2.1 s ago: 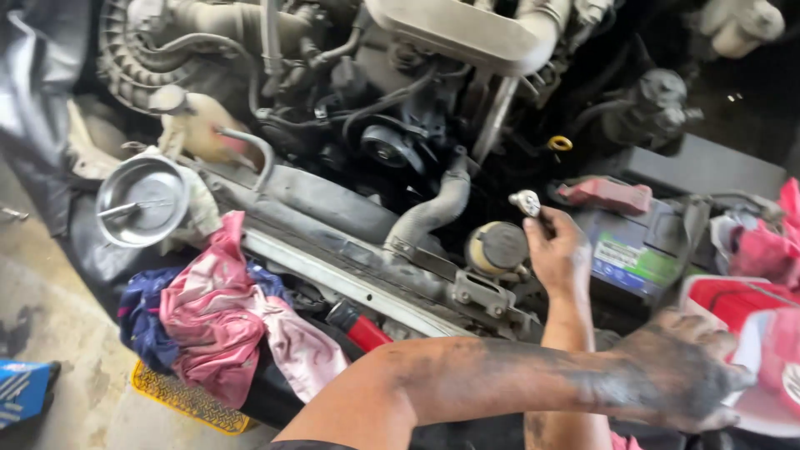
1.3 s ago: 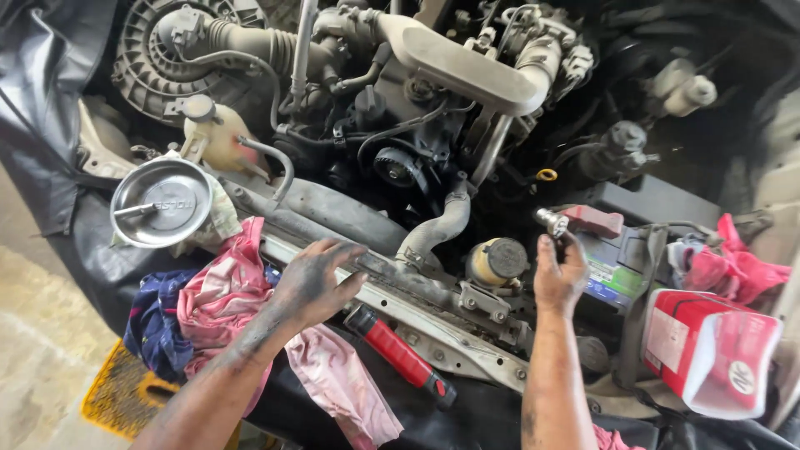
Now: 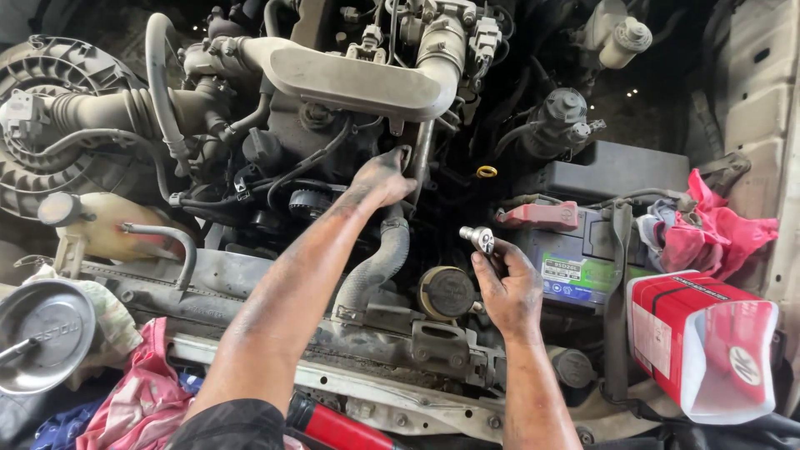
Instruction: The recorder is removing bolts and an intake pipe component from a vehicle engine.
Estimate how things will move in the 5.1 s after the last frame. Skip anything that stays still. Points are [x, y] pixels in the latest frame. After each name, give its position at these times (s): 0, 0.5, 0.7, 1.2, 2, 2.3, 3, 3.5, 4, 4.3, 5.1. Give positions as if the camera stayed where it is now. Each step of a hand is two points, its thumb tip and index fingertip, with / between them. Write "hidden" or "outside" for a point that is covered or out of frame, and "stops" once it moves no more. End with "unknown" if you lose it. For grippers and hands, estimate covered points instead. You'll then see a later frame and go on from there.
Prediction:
ratchet wrench with teal and black handle: [492, 255] [494, 255] [501, 257] [467, 306] outside outside outside outside outside [111, 437] outside
short chrome socket: [468, 233] [469, 233] [477, 230] [486, 224] [186, 285] [95, 304] [95, 304] [95, 304] [95, 304] [95, 304] hidden
left hand: [416, 175]/[403, 152] [400, 168]/[395, 169] [396, 192]/[387, 160] outside/[202, 415] [38, 378]/[43, 355] [9, 360]/[9, 337] outside outside outside/[5, 430] [165, 319]/[184, 335] [331, 201]/[342, 193]
right hand: [476, 255]/[485, 241] [476, 255]/[486, 241] [483, 257]/[493, 244] [466, 295]/[461, 286] outside outside outside/[56, 421] outside outside/[79, 413] [123, 417]/[114, 359] [403, 51]/[411, 61]

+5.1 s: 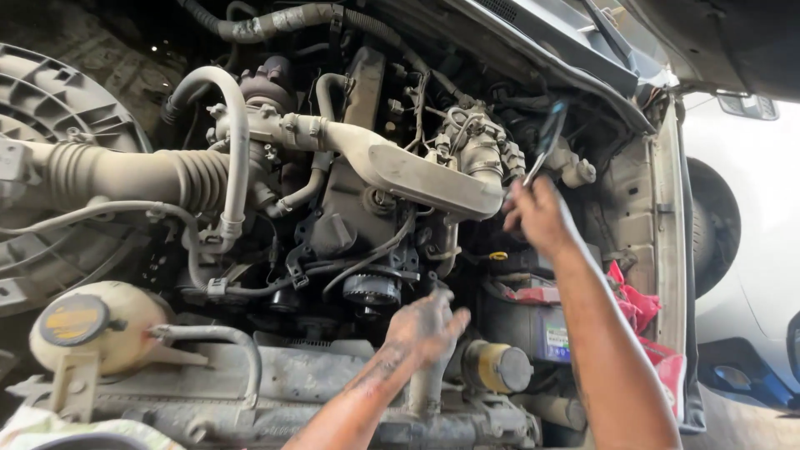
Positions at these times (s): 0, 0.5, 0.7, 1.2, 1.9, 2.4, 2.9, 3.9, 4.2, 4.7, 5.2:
ratchet wrench with teal and black handle: [545, 148] [518, 131] [510, 126] [521, 168] [526, 131] [521, 128] [516, 126] [514, 134] [534, 140] [509, 103] [507, 163]
long chrome socket: hidden [494, 168] [495, 167] [490, 169] [494, 167] [493, 166] [489, 163] [494, 166] [491, 163] [485, 141] [484, 144]
left hand: [462, 309]/[442, 293] [439, 344]/[419, 340] [437, 340]/[417, 341] [435, 342]/[414, 340] [434, 346]/[412, 336] [432, 342]/[409, 334] [432, 342]/[409, 333] stops
right hand: [513, 187]/[510, 192] [507, 148]/[506, 159] [507, 146]/[503, 159] [501, 170]/[493, 159] [505, 158]/[496, 154] [511, 153]/[499, 149] [506, 156]/[498, 148] [505, 157]/[496, 155] [506, 160]/[499, 154] [493, 130]/[491, 129] [493, 153]/[487, 144]

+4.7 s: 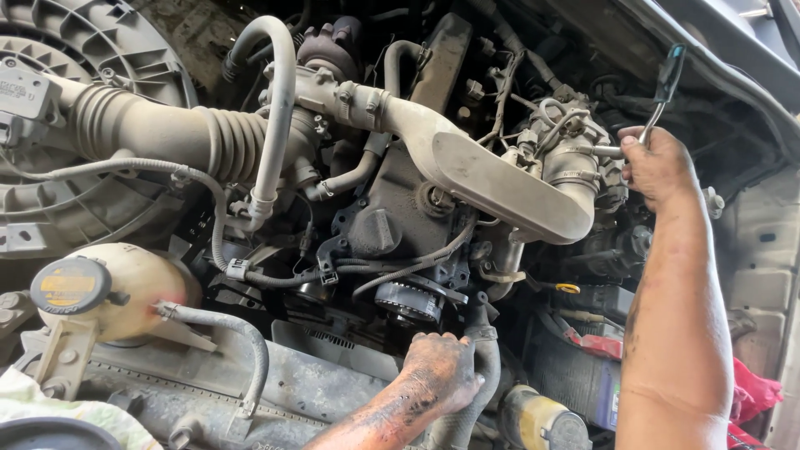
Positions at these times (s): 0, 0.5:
ratchet wrench with teal and black handle: [658, 106] [634, 185]
right hand: [624, 139]/[620, 137] [617, 169]/[611, 156]

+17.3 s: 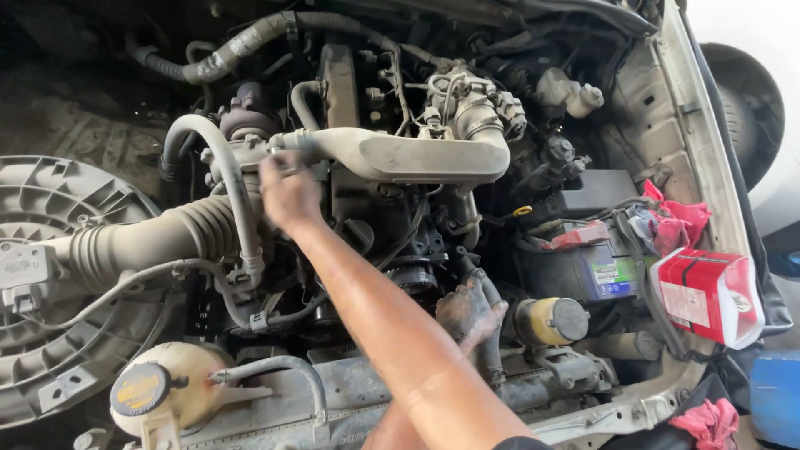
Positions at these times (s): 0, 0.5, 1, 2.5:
ratchet wrench with teal and black handle: [285, 162] [264, 152] [510, 355] outside
right hand: [268, 168]/[269, 164] [253, 151]/[262, 158] [500, 345]/[520, 320] outside

